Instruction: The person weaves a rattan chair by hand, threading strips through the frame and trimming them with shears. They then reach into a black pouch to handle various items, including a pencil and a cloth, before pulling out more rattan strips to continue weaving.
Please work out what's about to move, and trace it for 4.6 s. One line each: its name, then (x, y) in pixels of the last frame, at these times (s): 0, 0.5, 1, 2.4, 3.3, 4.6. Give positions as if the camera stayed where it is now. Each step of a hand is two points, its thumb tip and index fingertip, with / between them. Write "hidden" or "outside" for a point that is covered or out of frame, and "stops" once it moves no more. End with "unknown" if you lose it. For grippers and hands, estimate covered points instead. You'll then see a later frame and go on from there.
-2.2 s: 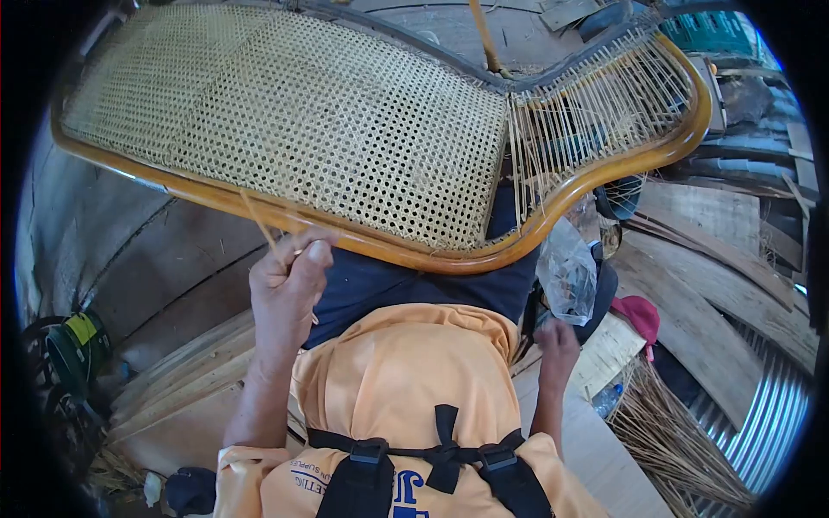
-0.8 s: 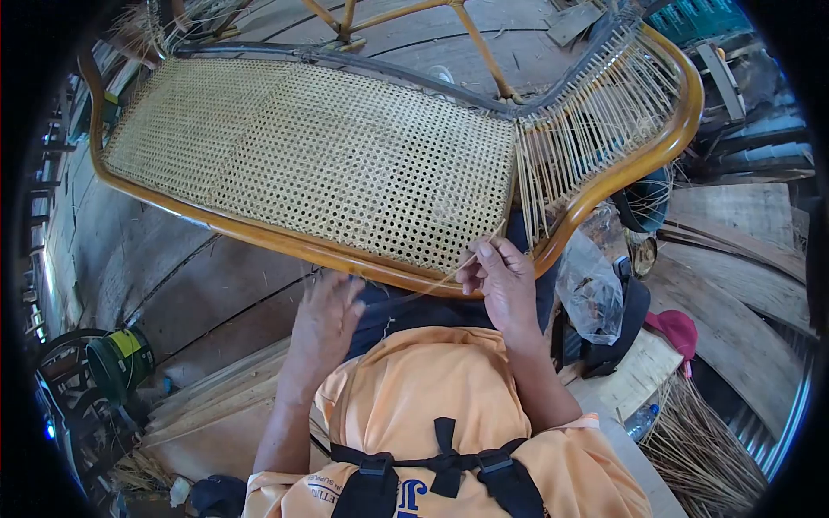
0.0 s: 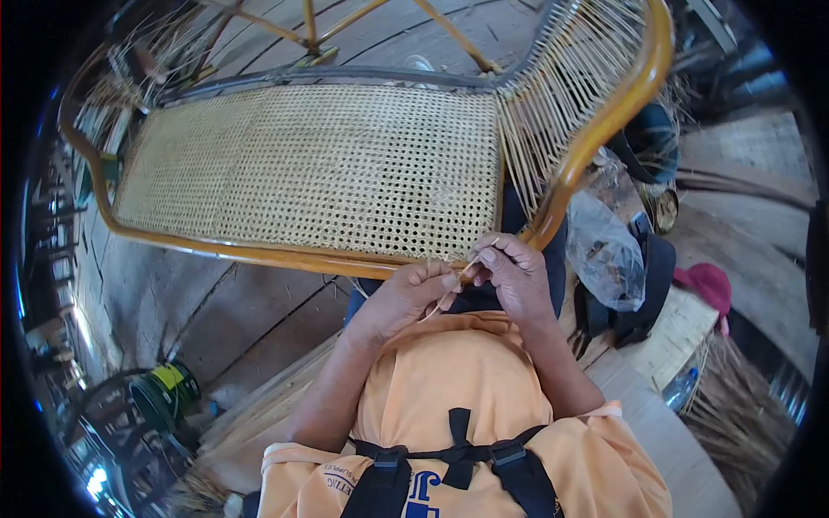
long thin rattan strip: (456, 278) (437, 219) (506, 292) (452, 334) (442, 341) (488, 269)
dark metal shears: hidden (563, 372) (559, 364) (501, 298) (479, 315) hidden
left hand: (457, 276)/(458, 287) (422, 248)/(420, 252) (493, 301)/(493, 305) (443, 342)/(441, 340) (430, 351)/(428, 352) (464, 275)/(466, 268)
right hand: (484, 250)/(475, 244) (587, 322)/(591, 315) (543, 390)/(557, 380) (488, 313)/(492, 295) (474, 342)/(465, 325) (519, 260)/(511, 251)

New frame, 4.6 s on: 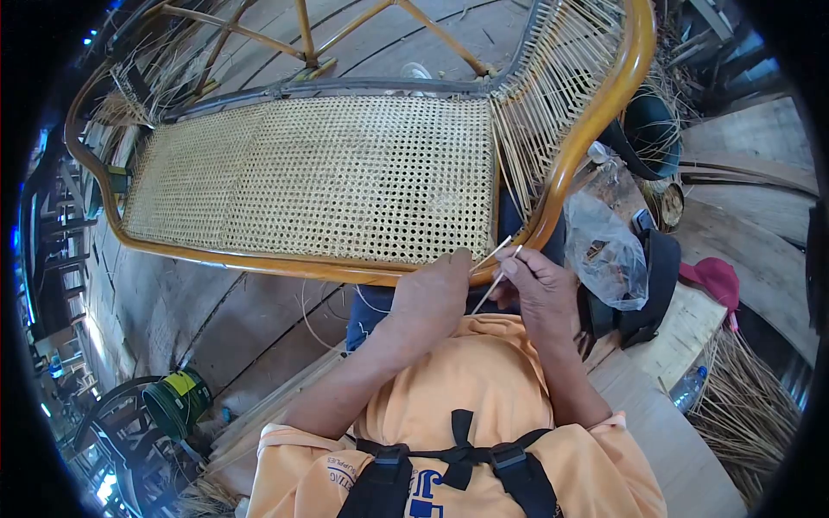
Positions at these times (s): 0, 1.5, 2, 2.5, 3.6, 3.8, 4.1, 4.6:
long thin rattan strip: (479, 272) (495, 253) (497, 277) (460, 237) (493, 188) (496, 201) (502, 199) (503, 200)
left hand: (457, 279)/(458, 272) (492, 262)/(496, 254) (489, 283)/(490, 277) (468, 238)/(465, 239) (511, 202)/(507, 208) (512, 210)/(509, 217) (513, 213)/(510, 223) (510, 212)/(507, 225)
right hand: (508, 262)/(500, 253) (516, 241)/(512, 234) (514, 267)/(514, 259) (584, 206)/(575, 204) (513, 233)/(514, 235) (516, 237)/(519, 238) (523, 240)/(523, 244) (520, 234)/(516, 242)

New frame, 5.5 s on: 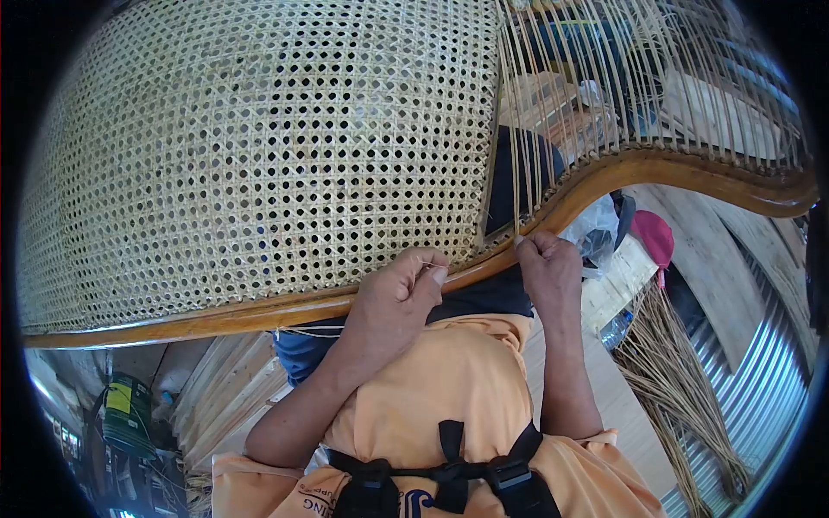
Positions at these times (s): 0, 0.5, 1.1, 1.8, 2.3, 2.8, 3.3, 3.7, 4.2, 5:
long thin rattan strip: (434, 265) (434, 264) (434, 262) (437, 260) (437, 263) (459, 262) (522, 164) (526, 171) stops
left hand: (438, 273)/(441, 267) (437, 272)/(443, 262) (436, 270)/(442, 261) (437, 268)/(444, 263) (439, 273)/(439, 264) (461, 272)/(452, 264) (518, 201)/(509, 207) (529, 204)/(517, 215) (540, 210)/(517, 218) (532, 208)/(516, 216)
right hand: (523, 240)/(523, 254) (526, 238)/(529, 244) (528, 240)/(532, 249) (529, 238)/(531, 247) (531, 239)/(532, 245) (529, 246)/(529, 245) (530, 246)/(528, 246) (532, 245)/(533, 246) (531, 245)/(535, 236) (523, 260)/(525, 237)

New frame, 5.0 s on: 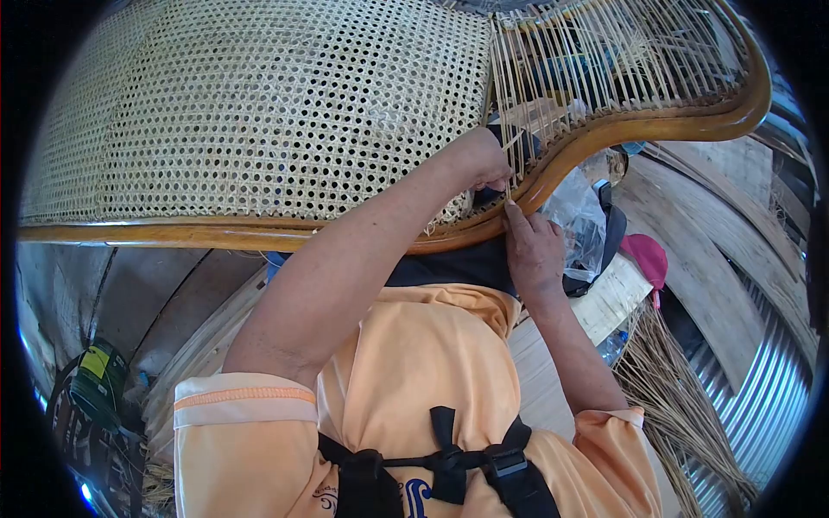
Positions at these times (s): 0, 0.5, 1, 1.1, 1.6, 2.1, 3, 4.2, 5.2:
long thin rattan strip: (510, 145) (511, 143) (496, 136) (478, 142) (457, 241) (466, 225) (483, 191) (476, 203) (504, 110)
short loose-ended rattan strand: (508, 190) (506, 185) (506, 182) stops
left hand: (515, 176)/(501, 183) (514, 177)/(500, 184) (503, 161)/(482, 172) (483, 161)/(461, 180) (453, 238)/(442, 236) (466, 233)/(467, 212) (478, 206)/(487, 182) (471, 224)/(465, 213) (485, 117)/(498, 91)

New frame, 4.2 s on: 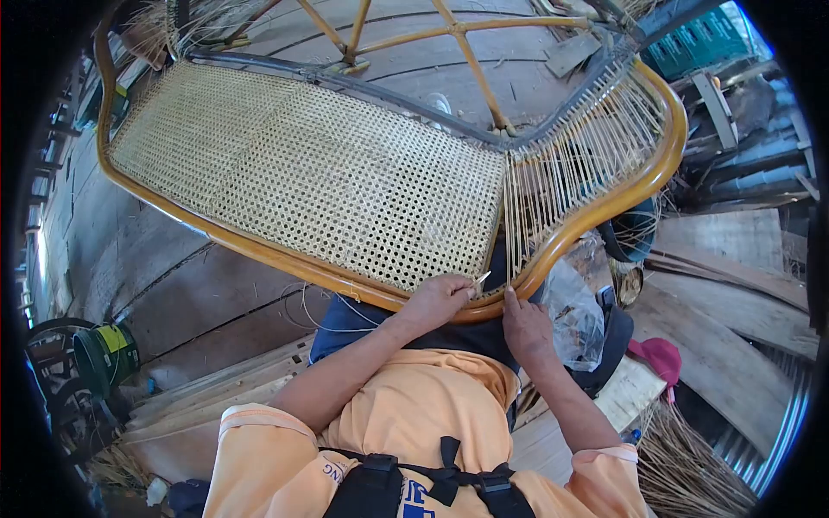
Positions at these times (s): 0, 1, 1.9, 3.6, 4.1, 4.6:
long thin rattan strip: (479, 280) (507, 221) (500, 219) (498, 205) (504, 215) (508, 174)
left hand: (474, 292)/(472, 289) (493, 225)/(504, 208) (500, 226)/(494, 228) (498, 213)/(493, 219) (494, 205)/(492, 219) (502, 178)/(503, 170)
right hand: (509, 311)/(511, 290) (511, 312)/(512, 289) (510, 312)/(512, 290) (509, 167)/(508, 169) (539, 48)/(542, 62) (615, 293)/(611, 288)

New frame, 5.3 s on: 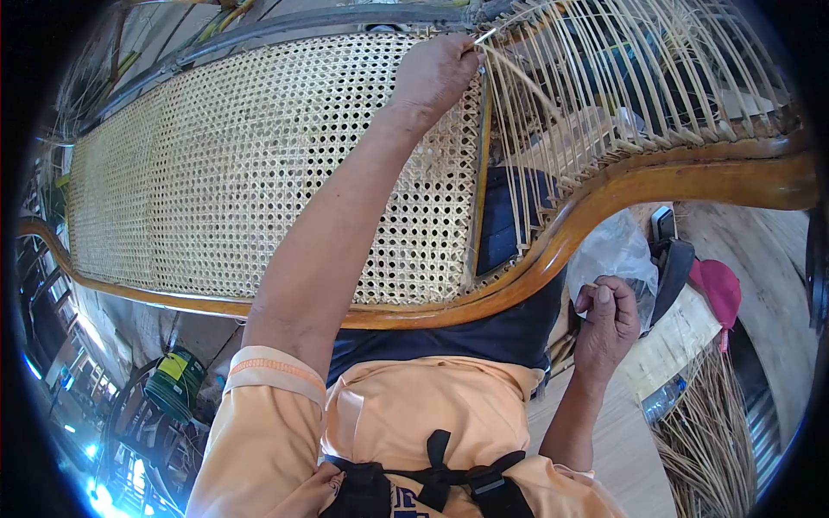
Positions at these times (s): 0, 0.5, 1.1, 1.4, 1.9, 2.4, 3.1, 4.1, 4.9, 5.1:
long thin rattan strip: (484, 47) (455, 53) (460, 48) (468, 57) (482, 75) (478, 63) (476, 73) (460, 80) (473, 92) (470, 91)
left hand: (483, 56)/(473, 51) (476, 55)/(473, 52) (476, 53)/(469, 52) (478, 57)/(472, 50) (473, 70)/(480, 53) (477, 66)/(475, 58) (482, 73)/(473, 63) (484, 72)/(474, 63) (490, 79)/(485, 71) (488, 78)/(480, 73)
right hand: (603, 288)/(599, 282) (604, 282)/(599, 277) (602, 280)/(598, 275) (602, 281)/(597, 274) (601, 281)/(598, 275) (600, 280)/(598, 274) (615, 305)/(612, 297) (656, 329)/(664, 324) (662, 312)/(669, 307) (663, 311)/(670, 305)

